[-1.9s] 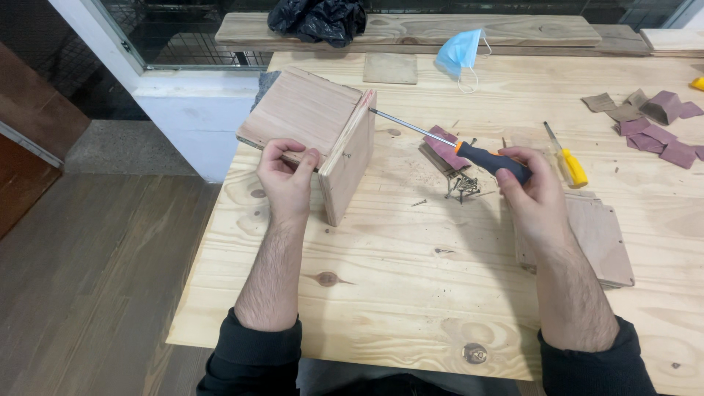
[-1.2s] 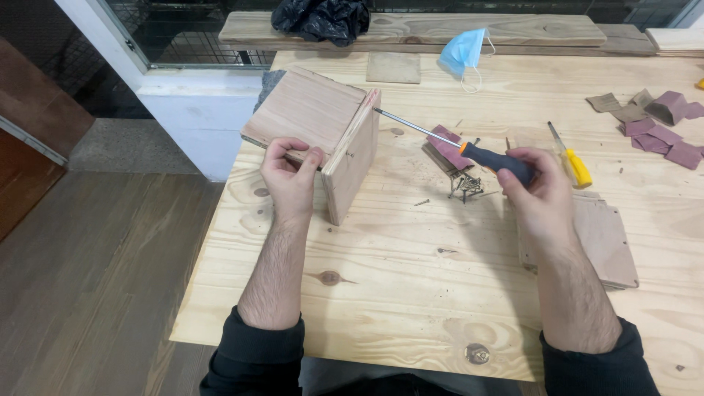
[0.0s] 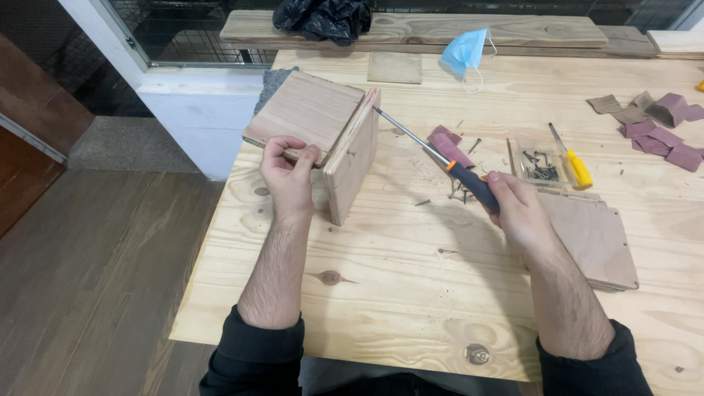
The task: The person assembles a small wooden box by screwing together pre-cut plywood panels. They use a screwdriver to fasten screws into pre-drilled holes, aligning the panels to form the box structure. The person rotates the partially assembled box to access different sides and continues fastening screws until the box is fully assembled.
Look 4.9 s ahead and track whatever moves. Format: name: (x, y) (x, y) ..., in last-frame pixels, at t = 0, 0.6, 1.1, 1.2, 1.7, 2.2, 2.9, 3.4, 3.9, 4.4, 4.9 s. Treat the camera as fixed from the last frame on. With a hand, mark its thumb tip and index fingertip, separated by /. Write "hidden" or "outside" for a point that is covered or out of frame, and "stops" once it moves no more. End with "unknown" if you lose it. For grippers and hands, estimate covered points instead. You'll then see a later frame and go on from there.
screwdriver with dark blue and orange handle: (451, 167) (475, 148) (464, 141) (464, 143) (466, 139) (472, 130) (471, 132) (473, 137) stops
left hand: (312, 146)/(298, 145) (322, 149)/(310, 149) (318, 143)/(298, 147) (326, 148)/(298, 147) (332, 156)/(296, 145) (335, 156)/(299, 144) stops
right hand: (494, 175)/(480, 186) (544, 156)/(527, 152) (510, 170)/(526, 153) (522, 162)/(527, 155) (510, 166)/(525, 144) (529, 136)/(534, 126) (525, 149)/(538, 132) (532, 134)/(531, 134) (531, 137)/(527, 137) (523, 156)/(546, 141) (510, 154)/(530, 139)

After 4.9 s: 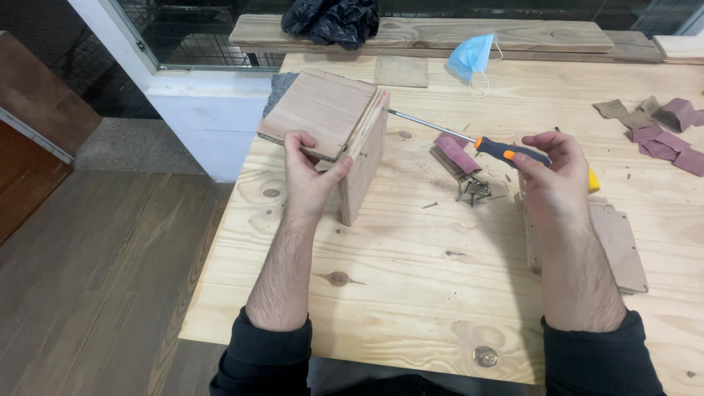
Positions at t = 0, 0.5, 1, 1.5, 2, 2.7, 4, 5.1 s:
screwdriver with dark blue and orange handle: (479, 143) (478, 143) (432, 213) (387, 243) stops
right hand: (518, 158)/(538, 143) (522, 152)/(526, 147) (469, 203)/(466, 187) (418, 259)/(409, 236) (376, 177)/(378, 166) (377, 165)/(373, 164) (400, 117)/(396, 119) (433, 173)/(429, 164)

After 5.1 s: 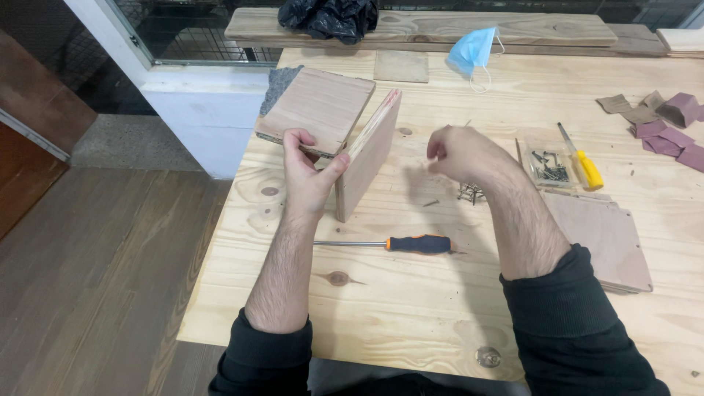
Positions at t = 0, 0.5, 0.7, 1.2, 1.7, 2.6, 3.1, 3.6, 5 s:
square plywood panel: (316, 110) (316, 110) (317, 111) (322, 96) (350, 68) (615, 237) (603, 244) (608, 245) (578, 258)
plywood panel with pre-drilled holes: (367, 156) (367, 155) (366, 156) (372, 161) (376, 161) (378, 158) (373, 160) (369, 159) (376, 178)
left hand: (340, 154)/(307, 141) (340, 153)/(307, 140) (341, 154)/(309, 141) (344, 159)/(311, 143) (348, 157)/(308, 118) (353, 155)/(349, 150) (354, 164)/(343, 155) (349, 161)/(339, 153) (343, 152)/(335, 151)
right hand: (434, 170)/(430, 161) (456, 190)/(454, 186) (464, 178)/(464, 177) (388, 80)/(401, 60) (402, 53)/(419, 32) (677, 270)/outside (645, 275)/(669, 281) (511, 268)/(522, 238) (581, 251)/(623, 222)

